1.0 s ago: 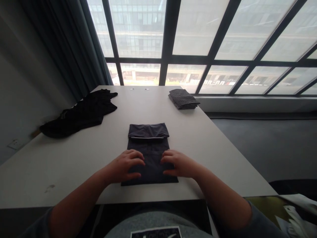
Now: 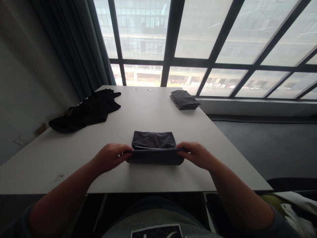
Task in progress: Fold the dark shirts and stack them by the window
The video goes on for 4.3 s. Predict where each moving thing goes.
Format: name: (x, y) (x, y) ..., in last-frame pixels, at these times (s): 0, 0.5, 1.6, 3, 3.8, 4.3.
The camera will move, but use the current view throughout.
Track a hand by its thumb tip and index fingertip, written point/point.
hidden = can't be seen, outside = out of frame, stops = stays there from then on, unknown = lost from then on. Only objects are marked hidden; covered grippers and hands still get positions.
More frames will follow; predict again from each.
dark gray folded shirt: (154, 148) (153, 141) (156, 141) (155, 147) (153, 145) (151, 142)
left hand: (130, 153)/(132, 153) (137, 133)/(137, 132) (161, 155)/(160, 143) (151, 138)/(149, 137) (151, 138)/(149, 140) (146, 131)/(144, 138)
right hand: (178, 153)/(175, 152) (169, 134)/(168, 132) (161, 136)/(159, 130) (161, 139)/(157, 135) (163, 137)/(161, 127) (163, 142)/(158, 133)

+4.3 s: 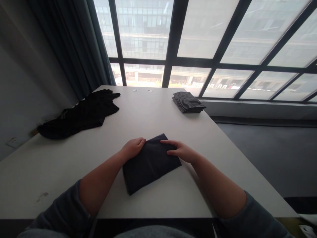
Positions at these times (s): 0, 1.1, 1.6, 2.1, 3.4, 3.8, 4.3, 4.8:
dark gray folded shirt: (152, 163) (166, 112) (179, 103) (186, 98) (190, 98) stops
black polo shirt with striped sleeve: (92, 106) (92, 106) (92, 106) (92, 106) (91, 106) (129, 119) (139, 128) (147, 135)
left hand: (146, 139)/(144, 146) (139, 140)/(138, 143) (141, 140)/(140, 143) (143, 139)/(143, 136) (88, 107)/(83, 106) (135, 134)/(139, 131) (137, 149)/(138, 148) (139, 149)/(139, 136)
right hand: (166, 153)/(160, 142) (171, 104)/(164, 99) unknown

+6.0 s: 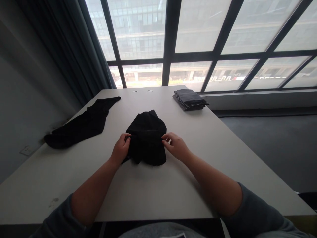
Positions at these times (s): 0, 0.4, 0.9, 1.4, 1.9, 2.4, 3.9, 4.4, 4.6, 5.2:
left hand: (129, 137)/(130, 136) (146, 150)/(142, 149) (141, 148)/(138, 133) (142, 147)/(143, 141) (136, 125)/(138, 127) (146, 145)/(141, 143) (146, 143)/(147, 138) (141, 144)/(145, 145) (140, 142)/(143, 143) (139, 142)/(145, 139)
right hand: (164, 142)/(161, 139) (163, 144)/(161, 143) (159, 156)/(160, 147) (158, 150)/(156, 140) (168, 132)/(169, 131) (166, 135)/(162, 134) (166, 140)/(167, 138) (171, 136)/(173, 134) (172, 134)/(172, 132) (154, 164)/(155, 149)

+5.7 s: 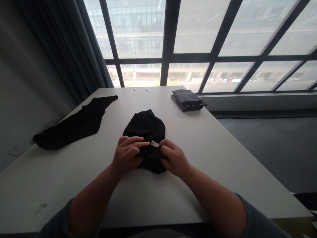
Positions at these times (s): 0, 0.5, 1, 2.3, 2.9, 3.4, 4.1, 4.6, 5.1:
black polo shirt with striped sleeve: (147, 139) (145, 141) (147, 142) (148, 142) (147, 139) (147, 137) (146, 139) (149, 145) (145, 124)
left hand: (144, 151)/(139, 157) (133, 142)/(130, 150) (139, 150)/(140, 152) (147, 154)/(152, 153) (140, 141)/(140, 141) (137, 140)/(133, 131) (138, 138)/(139, 131) (135, 159)/(148, 144) (98, 111)/(108, 103)
right hand: (161, 153)/(164, 158) (157, 162)/(159, 162) (162, 151)/(158, 148) (166, 137)/(167, 135) (164, 139)/(165, 131) (158, 146)/(158, 131) (165, 138)/(163, 134) (165, 176)/(161, 164) (183, 118)/(176, 119)

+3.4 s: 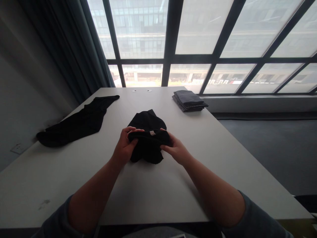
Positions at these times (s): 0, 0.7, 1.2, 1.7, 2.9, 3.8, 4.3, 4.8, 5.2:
black polo shirt with striped sleeve: (148, 137) (147, 139) (150, 145) (147, 123) (150, 133) (154, 161) (153, 161) (153, 161) (150, 163)
left hand: (138, 139)/(135, 130) (140, 137)/(140, 130) (136, 158)/(149, 143) (101, 110)/(111, 103) (82, 2)/(91, 15) (132, 124)/(129, 120) (119, 123)/(119, 122) (117, 123)/(110, 119) (117, 115)/(115, 113)
right hand: (159, 146)/(159, 130) (166, 138)/(164, 134) (166, 175)/(162, 164) (185, 118)/(178, 118) unknown

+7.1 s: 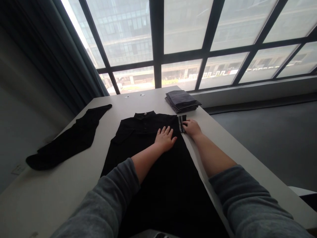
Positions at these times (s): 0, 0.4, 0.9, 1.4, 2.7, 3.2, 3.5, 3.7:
black polo shirt with striped sleeve: (154, 169) (156, 170) (154, 170) (152, 166) (141, 181) (129, 187) (125, 191) (141, 180)
left hand: (176, 138)/(173, 130) (182, 139)/(177, 132) (188, 155)/(185, 146) (161, 194)/(169, 177) outside outside outside outside
right hand: (183, 125)/(182, 122) (185, 120)/(182, 115) (165, 131)/(159, 125) (162, 137)/(161, 128) (113, 136)/(117, 134) unknown

